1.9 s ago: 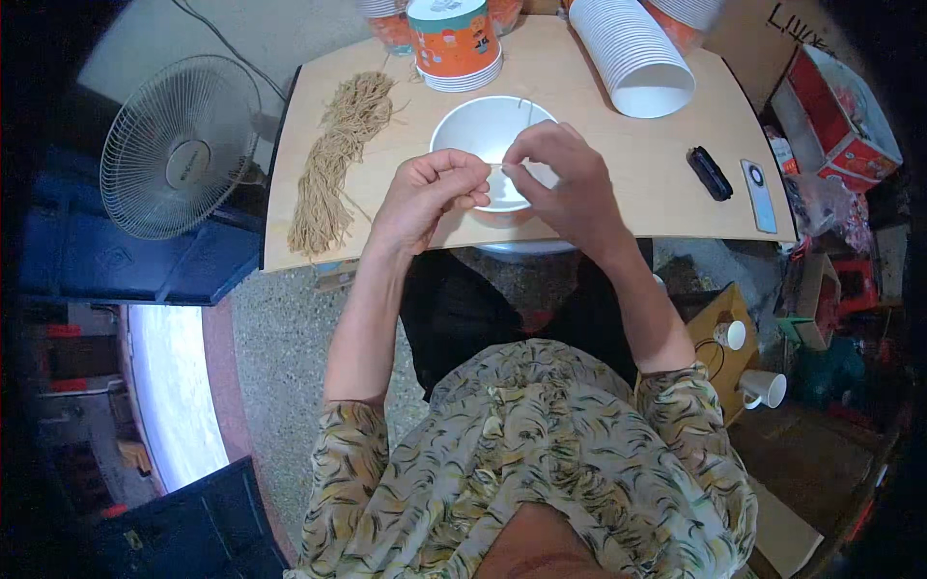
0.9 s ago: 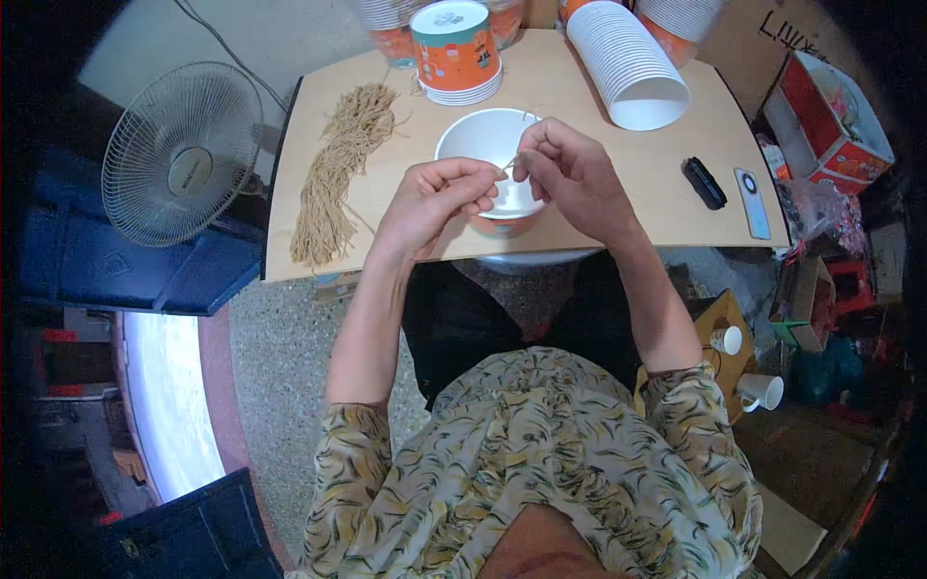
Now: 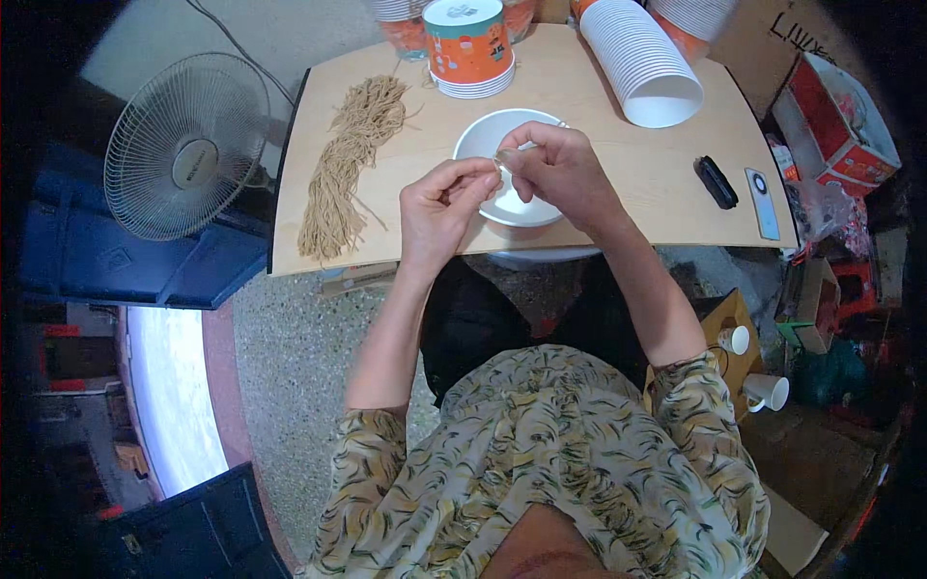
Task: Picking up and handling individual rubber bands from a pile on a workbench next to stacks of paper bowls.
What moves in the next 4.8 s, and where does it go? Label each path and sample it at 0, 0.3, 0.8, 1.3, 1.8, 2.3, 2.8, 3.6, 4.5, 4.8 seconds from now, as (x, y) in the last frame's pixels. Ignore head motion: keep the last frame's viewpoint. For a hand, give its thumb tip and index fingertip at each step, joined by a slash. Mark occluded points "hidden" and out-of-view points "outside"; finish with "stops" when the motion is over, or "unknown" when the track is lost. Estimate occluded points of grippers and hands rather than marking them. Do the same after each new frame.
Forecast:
right hand: (508, 158)/(506, 163) (508, 165)/(506, 170) (515, 150)/(510, 152) (505, 182)/(502, 166) (511, 177)/(512, 170) (511, 174)/(511, 169) (513, 168)/(514, 172) (526, 162)/(517, 157) (510, 183)/(508, 175) (514, 194)/(515, 182)

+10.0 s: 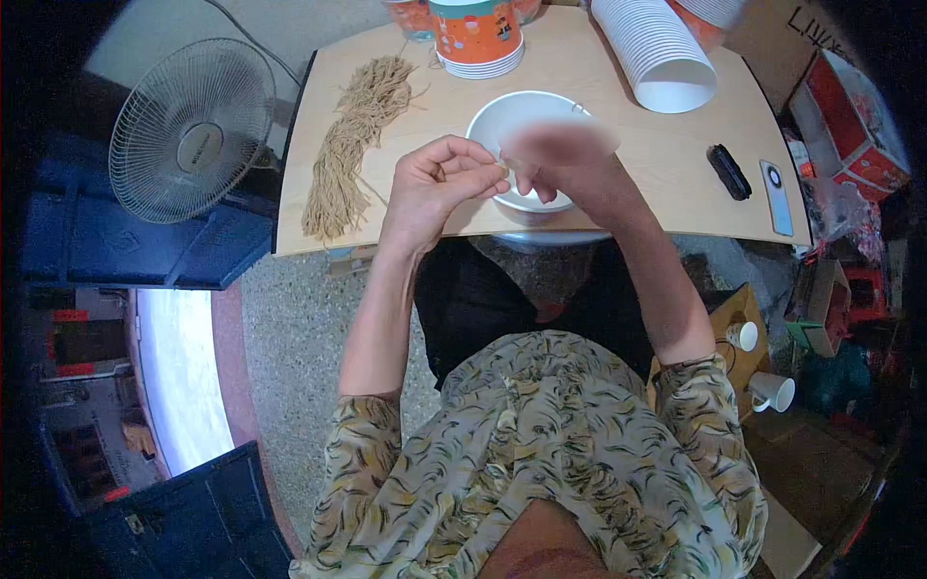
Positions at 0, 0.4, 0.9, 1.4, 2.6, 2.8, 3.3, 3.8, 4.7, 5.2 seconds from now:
orange paper bowl with white inside: (532, 151) (533, 153) (529, 159) (527, 162) (520, 162) (523, 163) (528, 156) outside (474, 15) (464, 22)
thin tan string: (505, 165) (507, 164) (508, 158) (511, 160) (531, 161) (544, 162) (562, 180) hidden hidden hidden
left hand: (494, 172)/(491, 160) (494, 171)/(494, 149) (495, 173)/(495, 135) (502, 168)/(489, 129) (503, 181)/(504, 172) (495, 192)/(495, 184) (490, 208)/(496, 193) outside (502, 0)/outside (659, 56)/(659, 48)
right hand: (515, 157)/(510, 159) (519, 153)/(515, 159) (522, 138)/(521, 150) (517, 156)/(517, 156) (551, 163)/(554, 145) (588, 150)/(593, 142) (647, 151)/(649, 150) (654, 50)/(650, 32) (668, 136)/(663, 134) (669, 59)/(661, 65)

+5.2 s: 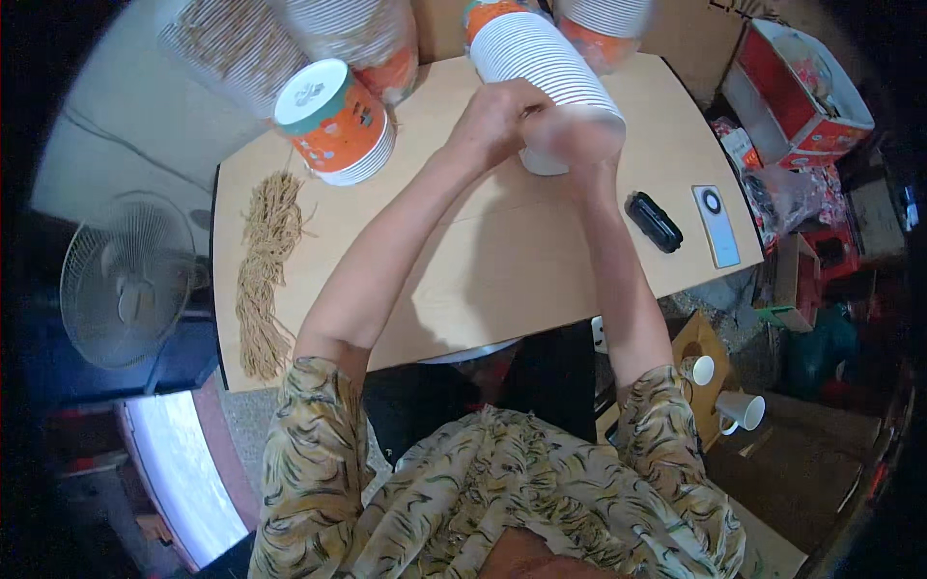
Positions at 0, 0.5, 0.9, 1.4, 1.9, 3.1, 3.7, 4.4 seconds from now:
orange paper bowl with white inside: (572, 142) (603, 201) (396, 225) (390, 230) (390, 230) (390, 230) (390, 230) (370, 246)
thin tan string: hidden hidden hidden (306, 322) (286, 321) (442, 354) (444, 370) (443, 306)
left hand: (553, 118)/(552, 107) (524, 160)/(515, 158) (302, 333)/(303, 325) (297, 330)/(296, 324) (285, 327)/(289, 324) (441, 367)/(443, 329) (422, 364)/(429, 358) (409, 303)/(414, 269)
right hand: (568, 114)/(559, 124) (618, 231)/(616, 224) (449, 271)/(431, 265) (381, 344)/(379, 336) (285, 320)/(287, 316) (459, 359)/(451, 314) (455, 380)/(454, 369) (461, 325)/(465, 319)

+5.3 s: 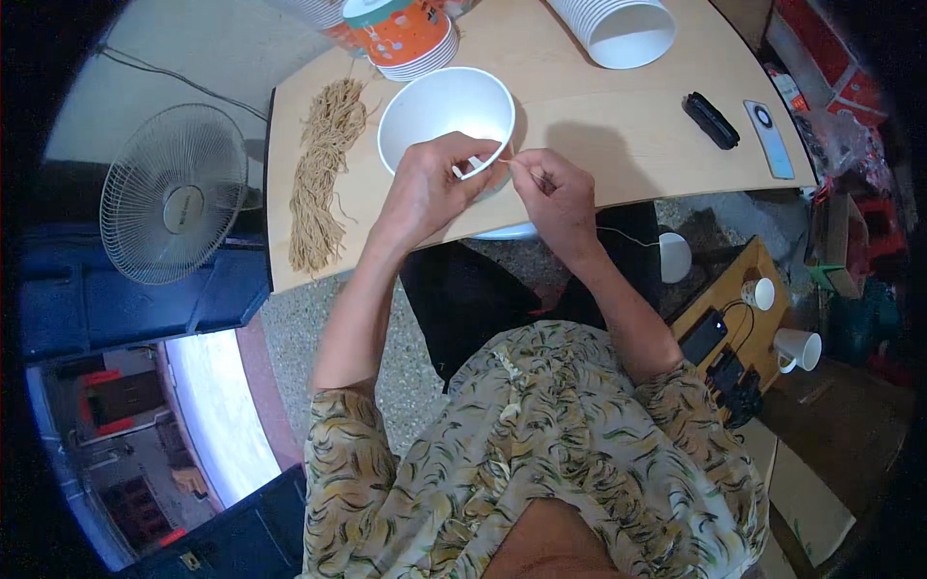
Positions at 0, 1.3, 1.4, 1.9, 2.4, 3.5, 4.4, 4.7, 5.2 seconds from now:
thin tan string: (507, 159) (512, 136) (526, 116) (542, 127) (551, 140) (533, 147) (533, 147) (536, 155) (541, 157)
left hand: (491, 173)/(498, 145) (486, 138)/(492, 98) (513, 134)/(524, 117) (530, 138)/(544, 145) (529, 144)/(542, 156) (523, 154)/(529, 140) (525, 161)/(526, 157) (531, 170)/(531, 161) (520, 156)/(524, 151)
right hand: (516, 169)/(520, 166) (534, 128)/(531, 126) (533, 124)/(528, 119) (561, 151)/(547, 111) (573, 141)/(572, 129) (541, 152)/(544, 142) (543, 158)/(542, 166) (546, 154)/(547, 168) (568, 154)/(555, 179)

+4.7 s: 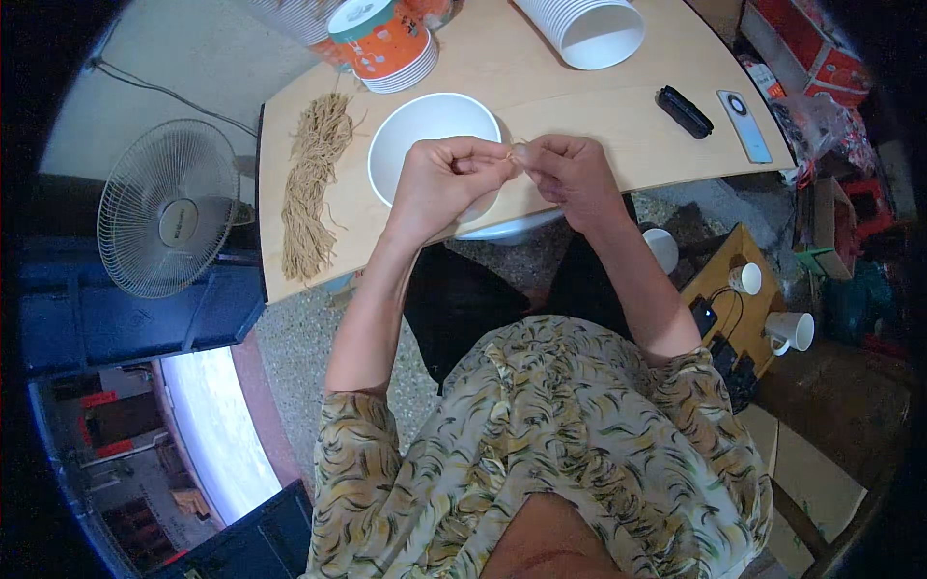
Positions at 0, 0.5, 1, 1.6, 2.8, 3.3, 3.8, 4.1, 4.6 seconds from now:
orange paper bowl with white inside: (433, 151) (433, 151) (433, 151) (433, 151) (433, 151) (433, 151) (433, 151) (425, 141) (388, 133)
thin tan string: (511, 153) (516, 154) (510, 167) (514, 169) (508, 167) (539, 192) (544, 183) (550, 173) (484, 96)
left hand: (507, 167)/(507, 160) (496, 155)/(500, 150) (498, 164)/(501, 157) (497, 166)/(497, 161) (492, 184)/(508, 139) (510, 190)/(512, 181) (467, 193)/(461, 179) (415, 198)/(408, 162) (482, 145)/(478, 128)
right hand: (521, 152)/(522, 165) (540, 149)/(530, 174) (518, 162)/(511, 156) (525, 161)/(514, 163) (524, 153)/(520, 158) (558, 192)/(561, 188) (623, 189)/(623, 194) (654, 168)/(638, 160) (575, 136)/(537, 105)

